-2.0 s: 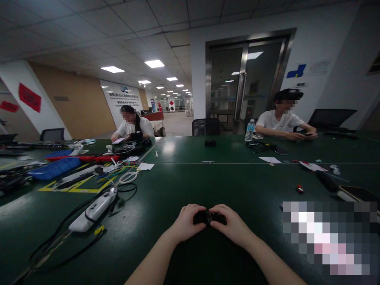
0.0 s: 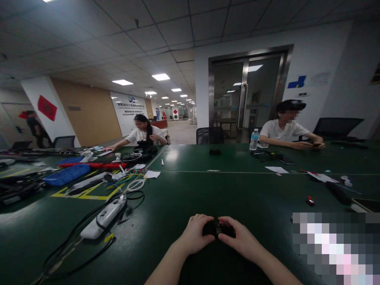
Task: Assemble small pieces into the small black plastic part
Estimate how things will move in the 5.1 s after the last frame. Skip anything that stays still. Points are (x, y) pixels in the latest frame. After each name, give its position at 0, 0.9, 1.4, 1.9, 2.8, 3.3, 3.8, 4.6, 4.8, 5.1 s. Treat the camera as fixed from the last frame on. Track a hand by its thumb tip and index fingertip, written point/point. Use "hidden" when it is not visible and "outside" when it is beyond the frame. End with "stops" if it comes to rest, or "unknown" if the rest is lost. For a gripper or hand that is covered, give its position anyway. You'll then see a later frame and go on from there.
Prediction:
right hand: (221, 237)/(217, 220) (223, 236)/(217, 224) (222, 235)/(216, 228) (220, 236)/(217, 231) (221, 237)/(218, 233) (220, 236)/(217, 232) (221, 237)/(217, 232) (221, 235)/(217, 231) (221, 233)/(218, 229) (223, 225)/(221, 222)

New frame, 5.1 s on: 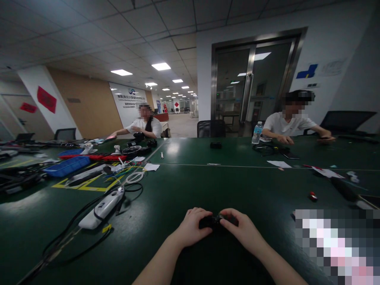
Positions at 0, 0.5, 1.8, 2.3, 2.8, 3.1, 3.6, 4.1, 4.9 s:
small round metallic piece: (218, 218) (227, 206) (243, 196) (243, 196) (243, 198) (238, 199) (228, 204) (217, 217) hidden
right hand: (221, 220)/(219, 216) (229, 209)/(225, 202) (244, 196)/(243, 193) (244, 197)/(243, 195) (243, 197)/(241, 195) (241, 199)/(239, 196) (229, 208)/(228, 201) (221, 222)/(217, 214) (218, 230)/(212, 224)

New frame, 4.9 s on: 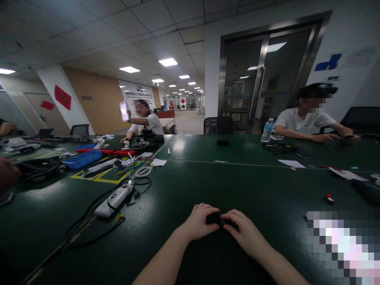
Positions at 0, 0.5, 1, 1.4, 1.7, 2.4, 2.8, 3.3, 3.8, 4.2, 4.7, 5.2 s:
right hand: (227, 226)/(220, 220) (226, 226)/(221, 221) (226, 226)/(221, 222) (226, 226)/(220, 220) (227, 226)/(220, 219) (226, 226)/(221, 220) (225, 227)/(221, 222) (230, 228)/(222, 219) (230, 221)/(223, 219) (235, 222)/(222, 220) (238, 222)/(224, 221) (231, 219)/(222, 215)

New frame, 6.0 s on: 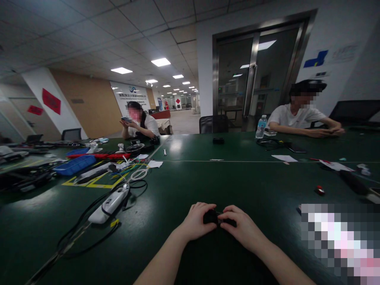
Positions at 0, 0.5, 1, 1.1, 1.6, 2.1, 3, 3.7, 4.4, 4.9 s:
small round metallic piece: hidden hidden hidden hidden hidden hidden hidden hidden (226, 207) (237, 196)
right hand: (222, 224)/(217, 221) (224, 226)/(218, 218) (222, 226)/(217, 217) (222, 226)/(217, 219) (223, 225)/(217, 220) (223, 226)/(217, 219) (223, 225)/(216, 220) (223, 225)/(216, 219) (228, 211)/(225, 202) (238, 201)/(235, 192)

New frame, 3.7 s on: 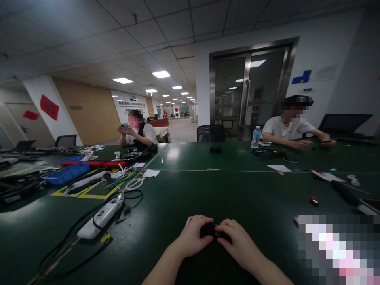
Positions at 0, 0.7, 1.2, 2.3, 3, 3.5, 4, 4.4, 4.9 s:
small round metallic piece: hidden (223, 219) (233, 207) (251, 198) (251, 199) (250, 199) (239, 202) (223, 216) hidden
right hand: (220, 239)/(213, 232) (225, 224)/(222, 213) (234, 212)/(232, 203) (252, 198)/(251, 196) (254, 199)/(251, 197) (252, 201)/(250, 198) (240, 206)/(240, 199) (224, 221)/(222, 213) (219, 238)/(213, 232)

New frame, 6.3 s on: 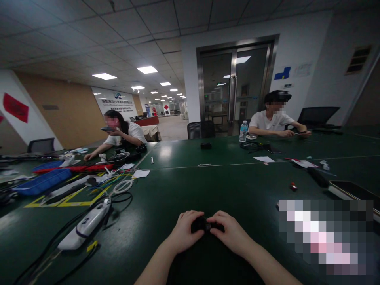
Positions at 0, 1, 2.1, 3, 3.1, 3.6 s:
left hand: (201, 233)/(204, 215) (200, 233)/(203, 213) (202, 230)/(203, 212) (201, 224)/(204, 212) stops
right hand: (213, 230)/(205, 223) (212, 230)/(206, 222) (216, 220)/(208, 219) stops

